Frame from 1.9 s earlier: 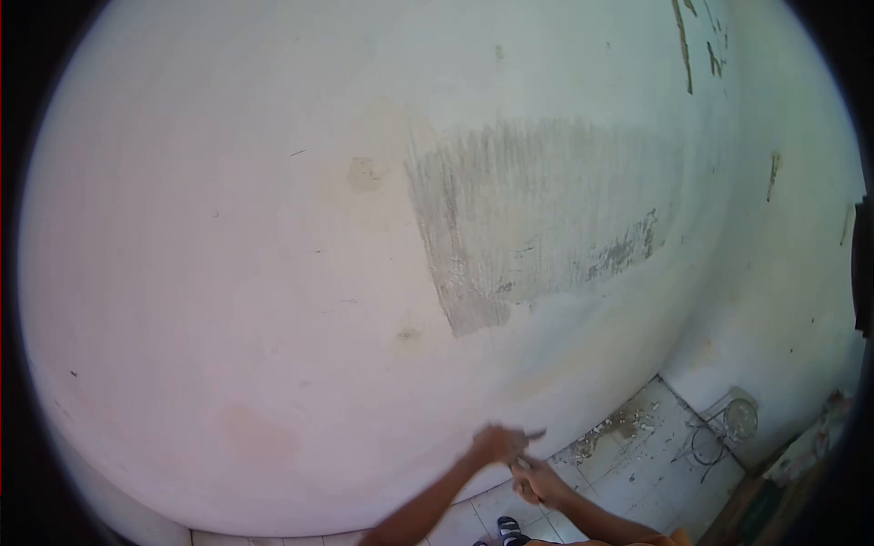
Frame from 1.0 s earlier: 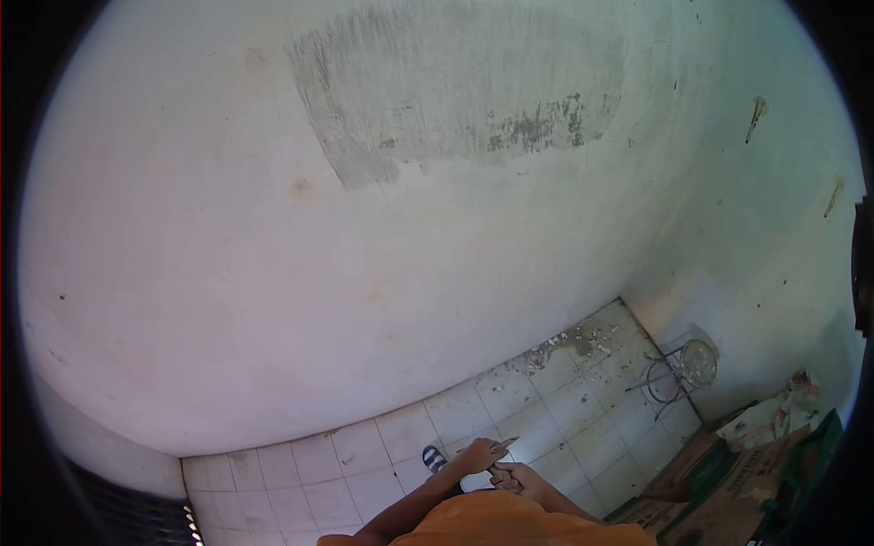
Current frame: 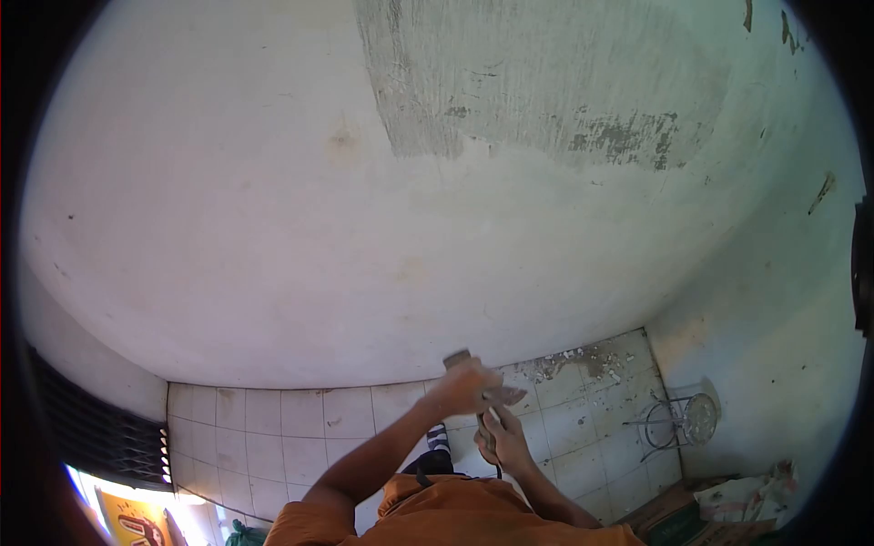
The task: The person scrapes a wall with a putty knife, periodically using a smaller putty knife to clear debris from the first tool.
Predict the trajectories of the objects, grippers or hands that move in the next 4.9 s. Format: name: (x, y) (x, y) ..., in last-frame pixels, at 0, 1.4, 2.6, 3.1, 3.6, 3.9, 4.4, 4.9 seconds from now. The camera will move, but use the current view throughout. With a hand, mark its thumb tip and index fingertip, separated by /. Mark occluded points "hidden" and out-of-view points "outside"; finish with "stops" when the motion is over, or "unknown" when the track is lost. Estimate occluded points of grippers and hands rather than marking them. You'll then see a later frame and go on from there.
double-ended metal scraper with handle: (492, 394) (546, 218) (534, 228) (546, 211) (548, 223) (553, 226) (562, 211) (552, 218)
left hand: (491, 400)/(489, 390) (536, 199)/(521, 191) (529, 203)/(510, 197) (534, 186)/(513, 179) (543, 201)/(526, 196) (544, 207)/(530, 204) (552, 197)/(537, 190) (545, 202)/(531, 191)
right hand: (488, 411)/(478, 408) (507, 234)/(505, 257) (502, 249)/(499, 272) (512, 232)/(505, 253) (511, 241)/(505, 262) (514, 240)/(508, 257) (522, 225)/(519, 251) (515, 238)/(510, 255)

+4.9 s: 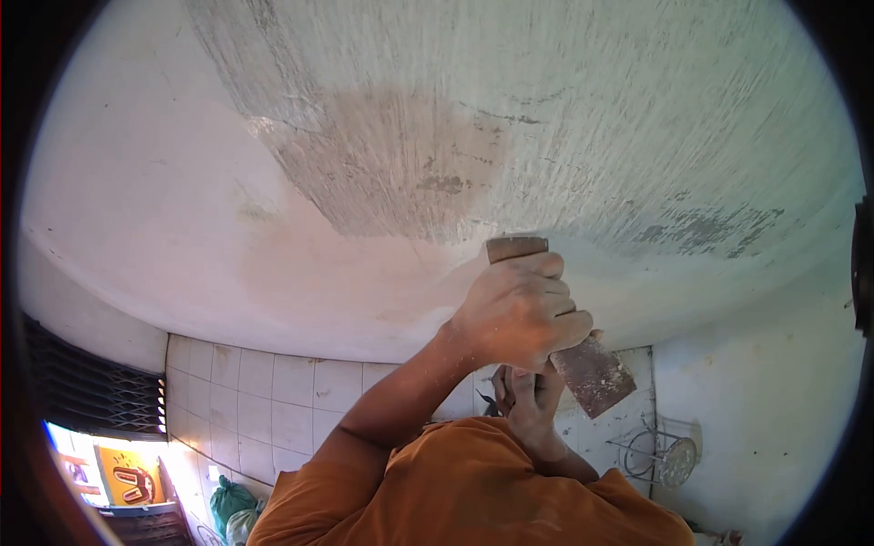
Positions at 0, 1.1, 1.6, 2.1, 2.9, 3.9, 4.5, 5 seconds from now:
double-ended metal scraper with handle: (574, 359) (563, 362) (569, 364) (583, 360) (571, 354) (593, 355) (573, 364) (574, 369)
left hand: (571, 339)/(553, 330) (571, 339)/(545, 332) (565, 341)/(540, 329) (572, 337)/(552, 328) (552, 337)/(550, 329) (600, 328)/(581, 323) (590, 336)/(560, 331) (594, 336)/(560, 329)
right hand: (515, 363)/(504, 376) (506, 363)/(497, 385) (507, 364)/(496, 385) (517, 359)/(502, 378) (514, 351)/(500, 359) (536, 356)/(527, 378) (518, 366)/(507, 384) (524, 368)/(514, 391)

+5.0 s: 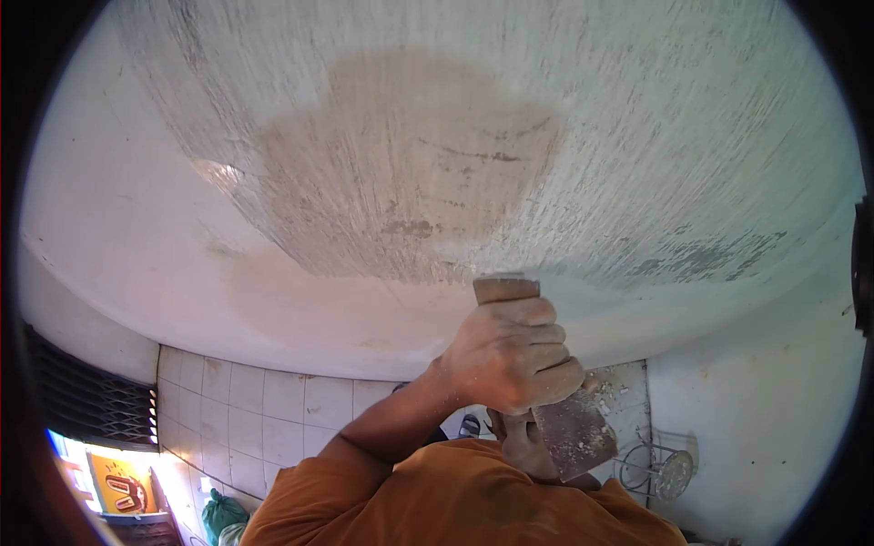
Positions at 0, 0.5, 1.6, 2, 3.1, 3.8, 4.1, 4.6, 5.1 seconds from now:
double-ended metal scraper with handle: (561, 408) (572, 407) (586, 397) (584, 400) (584, 401) (591, 398) (611, 393) (618, 397) (652, 372)
left hand: (581, 381)/(544, 375) (586, 378)/(547, 374) (603, 370)/(587, 364) (587, 386)/(574, 377) (597, 381)/(573, 373) (603, 375)/(575, 371) (615, 366)/(598, 363) (640, 365)/(616, 363) (619, 367)/(644, 347)
right hand: (510, 402)/(499, 424) (509, 408)/(496, 432) (540, 395)/(527, 414) (531, 404)/(521, 421) (529, 408)/(520, 427) (536, 403)/(525, 418) (556, 395)/(539, 404) (573, 394)/(547, 387) (583, 382)/(559, 375)

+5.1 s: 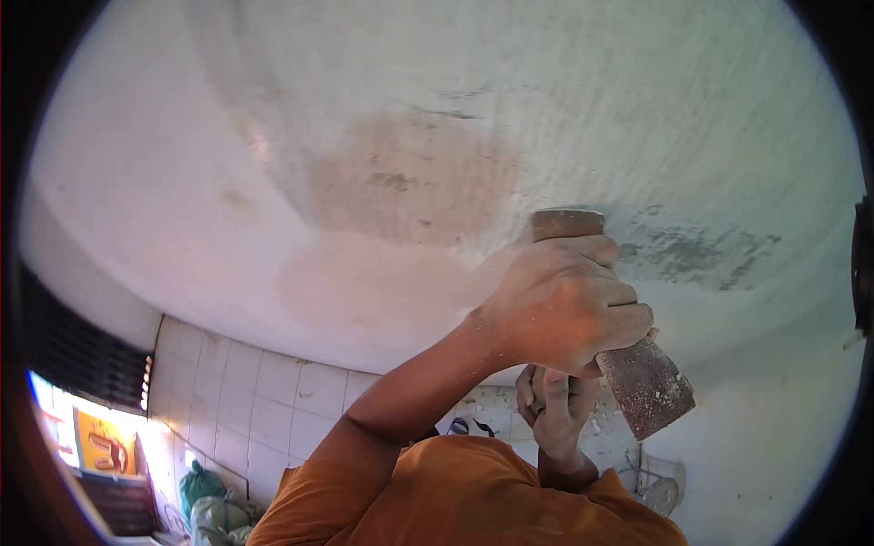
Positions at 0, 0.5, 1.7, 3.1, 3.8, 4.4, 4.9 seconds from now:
double-ended metal scraper with handle: (624, 359) (444, 403) (382, 362) (373, 360) (378, 363) (386, 362) (363, 352)
left hand: (591, 352)/(614, 328) (452, 398)/(447, 396) (372, 342)/(345, 323) (372, 331)/(339, 317) (360, 326)/(329, 308) (349, 324)/(317, 308) (358, 330)/(326, 309)
right hand: (552, 362)/(531, 355) (450, 428)/(439, 413) (347, 359)/(348, 373) (346, 352)/(348, 390) (365, 366)/(365, 404) (374, 369)/(373, 400) (327, 347)/(327, 378)

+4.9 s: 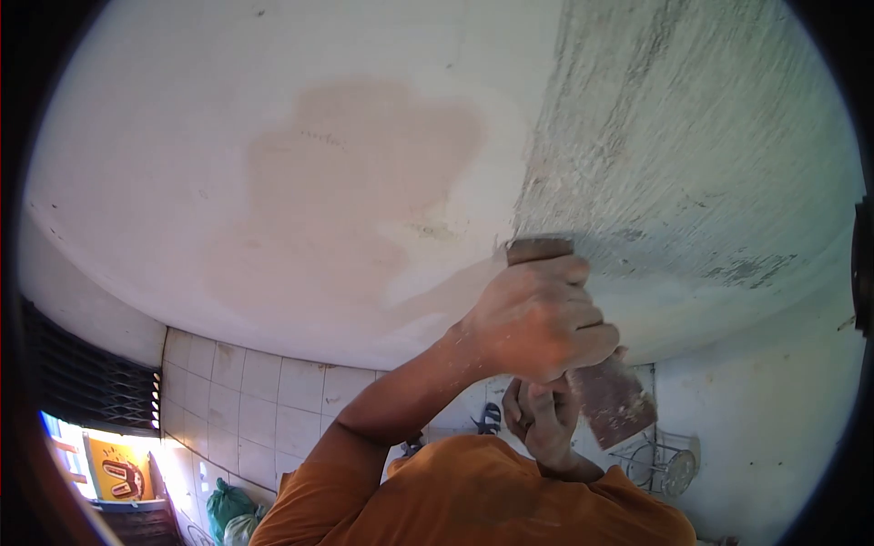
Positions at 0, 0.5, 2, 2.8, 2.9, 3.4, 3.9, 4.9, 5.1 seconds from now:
double-ended metal scraper with handle: (594, 374) (594, 379) (608, 378) (609, 385) (609, 384) (643, 379) (615, 377) (668, 369) (667, 374)
left hand: (597, 358)/(572, 346) (597, 358)/(573, 349) (610, 353)/(581, 344) (613, 346)/(588, 340) (607, 349)/(585, 341) (632, 346)/(606, 334) (614, 343)/(594, 334) (668, 334)/(625, 316) (671, 337)/(626, 316)
right hand: (537, 377)/(523, 404) (529, 381)/(523, 410) (543, 380)/(524, 401) (554, 385)/(534, 404) (551, 386)/(532, 405) (555, 368)/(537, 390) (547, 377)/(528, 382) (583, 379)/(549, 353) (577, 385)/(543, 348)

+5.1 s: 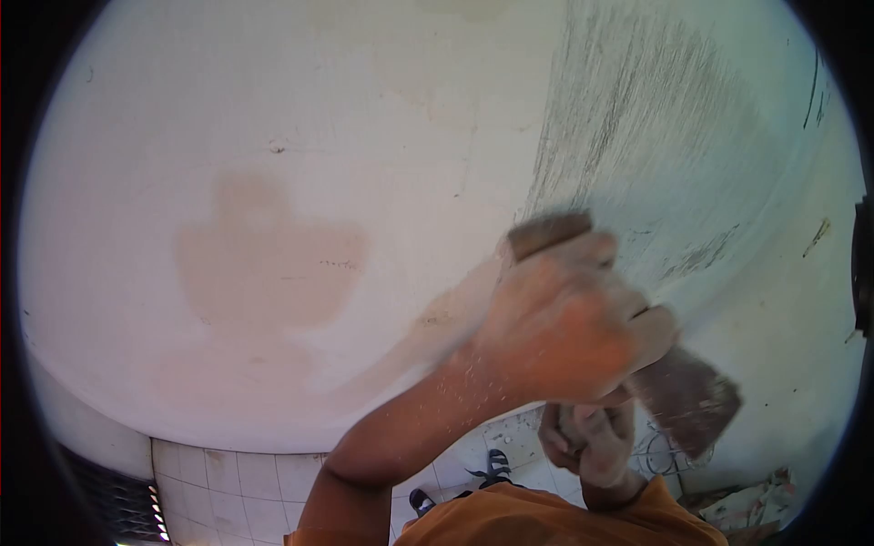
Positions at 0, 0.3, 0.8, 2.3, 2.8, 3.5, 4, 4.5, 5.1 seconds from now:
double-ended metal scraper with handle: (654, 371) (657, 367) (523, 421) (566, 402) (589, 396) (565, 420) (547, 436) (551, 426) (557, 414)
left hand: (649, 345)/(611, 344) (654, 338)/(620, 335) (526, 422)/(516, 419) (567, 380)/(549, 383) (581, 372)/(560, 376) (565, 398)/(548, 395) (550, 404)/(546, 402) (569, 406)/(549, 402) (563, 389)/(553, 389)
right hand: (588, 404)/(551, 387) (593, 398)/(557, 374) (505, 442)/(502, 457) (527, 416)/(518, 430) (546, 417)/(540, 433) (527, 426)/(514, 439) (506, 433)/(495, 448) (506, 433)/(496, 449) (511, 425)/(503, 443)

